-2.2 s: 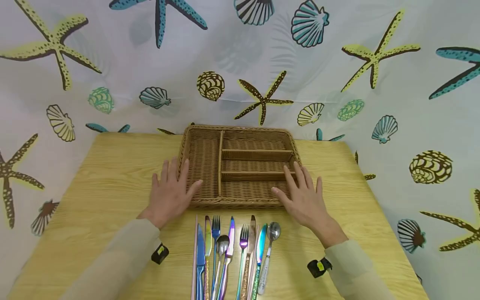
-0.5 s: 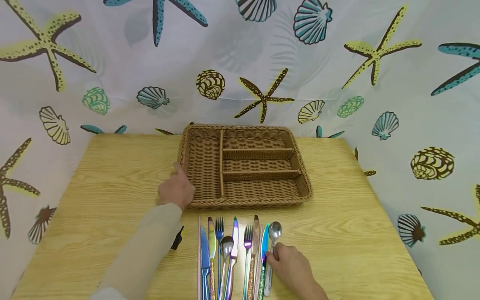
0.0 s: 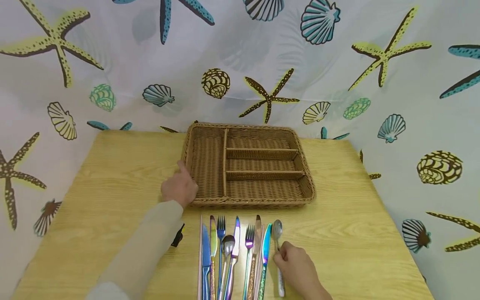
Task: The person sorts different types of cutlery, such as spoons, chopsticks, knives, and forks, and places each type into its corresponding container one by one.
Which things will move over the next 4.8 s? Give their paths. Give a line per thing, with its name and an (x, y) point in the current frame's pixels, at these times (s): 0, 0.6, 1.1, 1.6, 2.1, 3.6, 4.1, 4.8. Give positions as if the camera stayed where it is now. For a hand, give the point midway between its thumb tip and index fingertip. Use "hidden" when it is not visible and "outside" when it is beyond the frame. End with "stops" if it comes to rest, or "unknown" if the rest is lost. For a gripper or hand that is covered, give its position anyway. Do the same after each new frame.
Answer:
small silver spoon with white handle: (279, 257) (283, 215) (278, 182) (267, 190) (265, 195) stops
right hand: (278, 253) (282, 215) (277, 184) (268, 189) (265, 191) (262, 244) (262, 267) (271, 272)

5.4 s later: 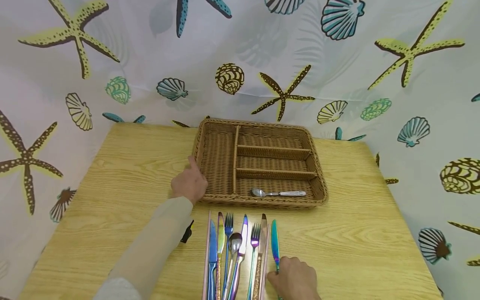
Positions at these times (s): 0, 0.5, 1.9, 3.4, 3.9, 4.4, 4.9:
iridescent teal knife: (277, 262) (276, 263) (281, 210) (274, 163) (271, 169) (262, 169) (264, 168)
right hand: (278, 272) (279, 269) (280, 215) (275, 162) stops

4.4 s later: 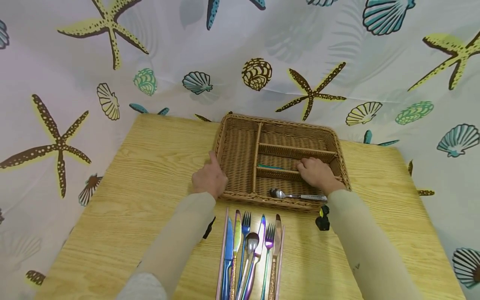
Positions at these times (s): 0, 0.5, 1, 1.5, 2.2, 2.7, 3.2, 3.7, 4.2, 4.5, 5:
pink chopstick: (281, 264) (281, 264) (281, 264) (281, 264) (284, 267) (285, 267) (295, 256) (290, 231) (269, 192) (260, 174) (244, 159)
right hand: (298, 162) (295, 161) (294, 181) (292, 234) (281, 273) (286, 274) (296, 259) (288, 229) (267, 183) (257, 172) (243, 161)

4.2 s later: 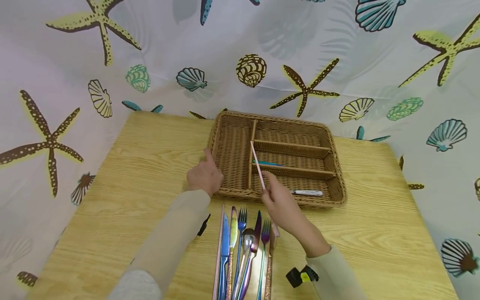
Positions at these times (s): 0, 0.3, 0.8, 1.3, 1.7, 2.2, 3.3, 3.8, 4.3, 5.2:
pink chopstick: (265, 188) (255, 171) (240, 156) (231, 157) stops
right hand: (262, 179) (252, 168) (238, 158) (231, 160) (228, 164) (226, 168) (246, 172) (262, 210) (270, 252) (279, 260)

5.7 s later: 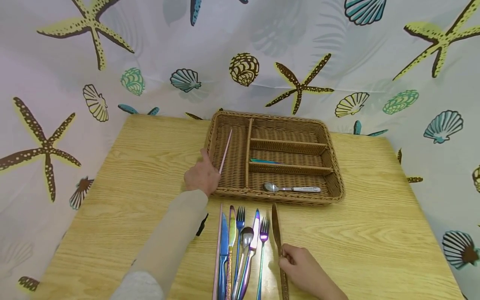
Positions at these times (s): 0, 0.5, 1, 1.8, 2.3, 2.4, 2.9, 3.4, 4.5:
copper knife with glitter handle: (281, 253) (291, 220) (297, 186) (292, 161) (286, 160) stops
right hand: (283, 256) (289, 225) (299, 192) (293, 163) (287, 157) (287, 158) (288, 160) (290, 157) (291, 174)

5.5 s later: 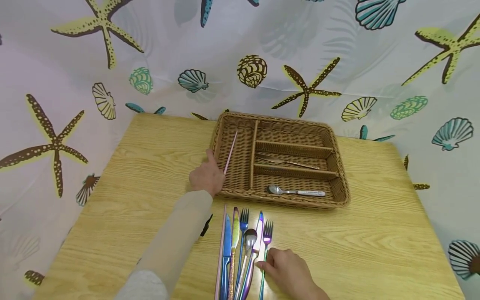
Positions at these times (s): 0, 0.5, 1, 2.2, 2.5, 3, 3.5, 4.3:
iridescent purple fork: (265, 259) (266, 258) (272, 259) (304, 211) (308, 192) (307, 159) (302, 141) (297, 144)
right hand: (263, 261) (268, 260) (274, 261) (300, 209) (304, 189) (302, 160) (297, 141) (293, 139)

